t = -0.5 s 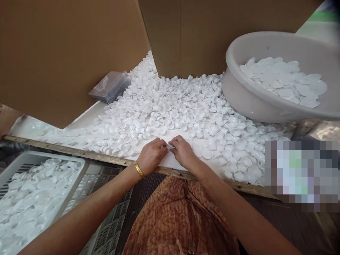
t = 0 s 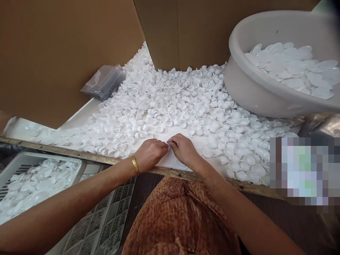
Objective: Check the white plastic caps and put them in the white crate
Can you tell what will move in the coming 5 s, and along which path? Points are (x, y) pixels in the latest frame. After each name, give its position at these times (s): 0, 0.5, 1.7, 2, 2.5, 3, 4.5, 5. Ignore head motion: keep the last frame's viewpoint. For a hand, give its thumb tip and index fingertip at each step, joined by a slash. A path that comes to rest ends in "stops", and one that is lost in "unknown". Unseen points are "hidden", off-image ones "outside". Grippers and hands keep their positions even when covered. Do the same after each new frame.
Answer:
left hand: (166, 151)/(163, 154) (167, 154)/(169, 153) (105, 153)/(108, 149) (159, 134)/(158, 136) (161, 128)/(161, 128) (156, 144)/(157, 146) (164, 143)/(161, 146) (161, 144)/(160, 145)
right hand: (171, 143)/(168, 145) (170, 145)/(170, 148) (171, 147)/(166, 142) (168, 152)/(165, 146) (174, 148)/(172, 145) (165, 147)/(164, 141) (166, 136)/(165, 139) (163, 142)/(161, 137)

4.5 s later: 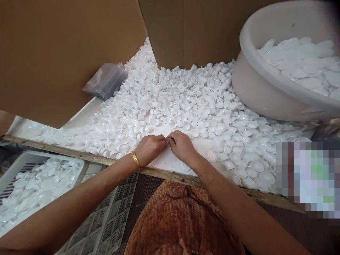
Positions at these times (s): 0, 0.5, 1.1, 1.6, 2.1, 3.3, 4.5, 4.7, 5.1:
left hand: (167, 145)/(163, 147) (163, 146)/(162, 147) (163, 144)/(159, 147) (146, 145)/(145, 146) (76, 166)/(79, 164) (167, 155)/(166, 157) unknown
right hand: (169, 138)/(167, 141) (165, 144)/(163, 138) (165, 143)/(162, 143) (177, 138)/(173, 130) (183, 144)/(180, 141) (173, 144)/(169, 145) (179, 151)/(174, 149) (169, 150)/(164, 147) (174, 147)/(166, 142)

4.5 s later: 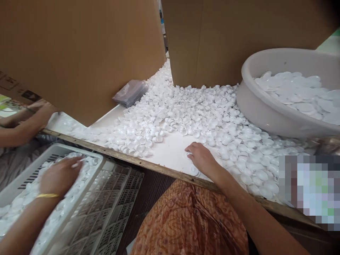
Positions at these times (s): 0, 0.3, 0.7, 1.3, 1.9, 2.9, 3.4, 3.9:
right hand: (189, 155)/(185, 153) (181, 152)/(176, 150) (185, 150)/(178, 146) (186, 148)/(181, 142) (182, 145)/(180, 146) (175, 155)/(175, 141) (179, 167)/(171, 157) (194, 171)/(185, 166)

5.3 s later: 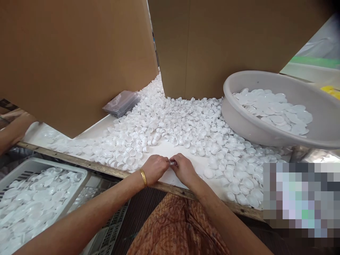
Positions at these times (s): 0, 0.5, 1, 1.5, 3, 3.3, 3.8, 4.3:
white plastic cap: (172, 162) (171, 160) (171, 162) (150, 170) hidden hidden hidden hidden
white plastic cap: hidden hidden hidden hidden (181, 172) (178, 170) (174, 164) (177, 165)
left hand: (165, 166)/(164, 169) (166, 168)/(167, 168) (168, 167)/(169, 168) (157, 161)/(157, 166) (85, 166)/(86, 166) (144, 153)/(148, 151) (173, 167)/(172, 170) (171, 169)/(171, 171)
right hand: (173, 166)/(169, 162) (173, 161)/(167, 157) (171, 159)/(167, 161) (190, 172)/(186, 168) (186, 174)/(183, 169) (176, 173)/(172, 167) (175, 171)/(173, 154) (177, 169)/(174, 154)

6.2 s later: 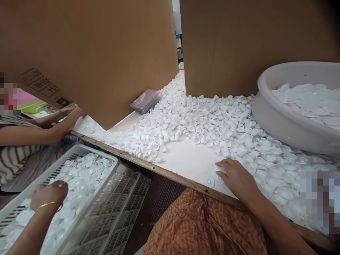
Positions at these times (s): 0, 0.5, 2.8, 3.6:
white plastic cap: hidden (208, 161) hidden (204, 155)
left hand: (72, 176)/(69, 184) (165, 150)/(163, 152) (193, 175)/(193, 173) (202, 152)/(203, 156)
right hand: (218, 169)/(214, 164) (210, 158)/(204, 155) unknown

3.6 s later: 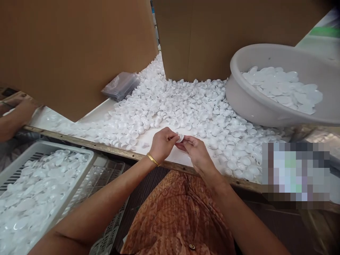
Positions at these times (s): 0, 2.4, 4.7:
left hand: (178, 136)/(180, 140) (167, 128)/(167, 125) unknown

